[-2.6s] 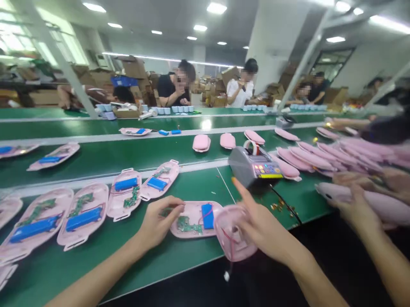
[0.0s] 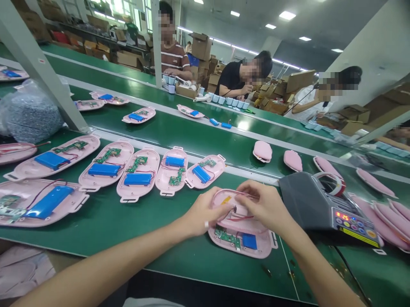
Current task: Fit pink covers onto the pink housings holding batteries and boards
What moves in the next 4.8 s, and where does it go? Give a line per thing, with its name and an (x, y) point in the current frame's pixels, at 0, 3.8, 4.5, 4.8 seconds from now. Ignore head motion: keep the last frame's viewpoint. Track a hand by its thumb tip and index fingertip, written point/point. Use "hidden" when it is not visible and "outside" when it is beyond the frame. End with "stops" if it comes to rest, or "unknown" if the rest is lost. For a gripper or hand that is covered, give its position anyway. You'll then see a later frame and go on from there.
pink cover with red wire: (238, 212) (223, 141) stops
pink cover with red wire: hidden (298, 284) (258, 226) (242, 225)
pink housing with battery and board: (139, 115) (244, 265) (242, 253) (242, 253)
piece of amber tape: hidden hidden (317, 232) (281, 222)
left hand: (232, 206)/(230, 202) (237, 235)/(238, 238) (229, 211)/(220, 198) (231, 214)/(219, 205)
right hand: (240, 196)/(240, 194) outside (300, 237)/(300, 224) (232, 206)/(228, 185)

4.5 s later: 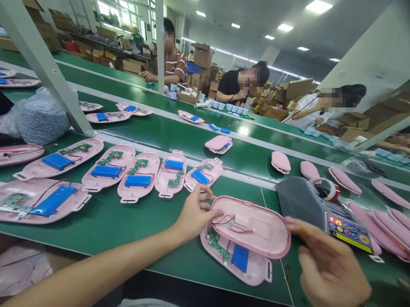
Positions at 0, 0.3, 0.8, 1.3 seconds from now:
pink cover with red wire: (250, 226) (235, 225) (231, 217) (224, 214)
piece of amber tape: (304, 231) (271, 222) (230, 210) hidden
left hand: (223, 212)/(215, 199) (225, 214)/(214, 205) (221, 215)/(224, 207) (217, 213)/(221, 206)
right hand: (289, 236)/(288, 224) (227, 207)/(223, 187) (230, 204)/(230, 207) (225, 202)/(224, 208)

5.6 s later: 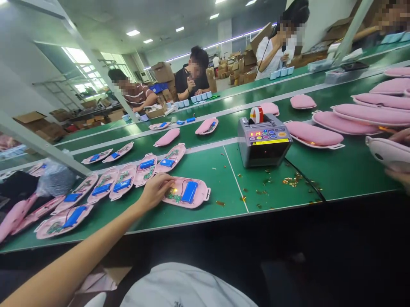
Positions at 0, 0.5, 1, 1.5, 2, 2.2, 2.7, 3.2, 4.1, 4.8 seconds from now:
pink cover with red wire: hidden hidden (242, 205) (211, 176) (228, 170) (209, 180) (208, 181) (210, 184) (210, 181) (205, 181)
pink housing with battery and board: (184, 192) (185, 193) (165, 196) (158, 194) (169, 195) (172, 197) stops
piece of amber tape: hidden hidden (251, 180) (196, 153) (173, 130) (154, 154) (151, 153) (153, 156) hidden hidden
left hand: (172, 183)/(174, 185) (171, 180)/(175, 180) (156, 187)/(161, 189) (152, 179)/(151, 181) (153, 191)/(163, 185) (149, 188)/(158, 179) (160, 179)/(151, 174) (162, 180)/(159, 178) (160, 183)/(162, 175) (158, 180)/(161, 175)

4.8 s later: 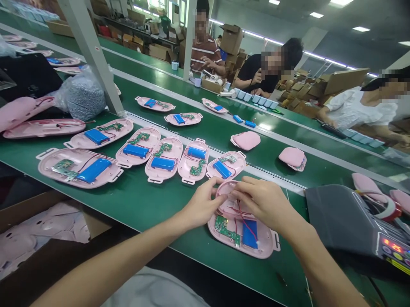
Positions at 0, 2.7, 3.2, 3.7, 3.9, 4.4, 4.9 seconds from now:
pink cover with red wire: (242, 203) (235, 130) stops
pink cover with red wire: hidden hidden hidden outside (272, 225) (242, 208) (250, 217)
pink housing with battery and board: (183, 119) (229, 169) (264, 257) (269, 263) (255, 249) stops
left hand: (230, 196)/(230, 188) (226, 165)/(220, 151) (254, 258)/(250, 253) (247, 234)/(243, 234) (239, 214)/(239, 218) (242, 208)/(233, 191) (245, 213)/(242, 198)

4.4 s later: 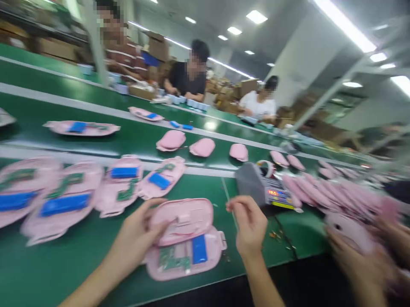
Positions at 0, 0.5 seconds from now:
pink cover with red wire: (181, 221) (190, 226)
left hand: (179, 222)/(172, 206) (182, 225)/(182, 209)
right hand: (243, 204)/(236, 207) (288, 230)/(286, 231)

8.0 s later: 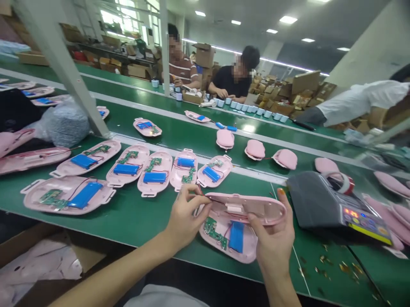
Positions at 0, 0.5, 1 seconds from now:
pink cover with red wire: (245, 209) (225, 199) (217, 203)
piece of amber tape: (281, 193) (259, 186) (208, 155)
left hand: (207, 203)/(211, 206) (208, 198)/(201, 191) (208, 201)/(207, 194)
right hand: (253, 214)/(280, 195) (237, 204)/(254, 187) (208, 184)/(208, 157)

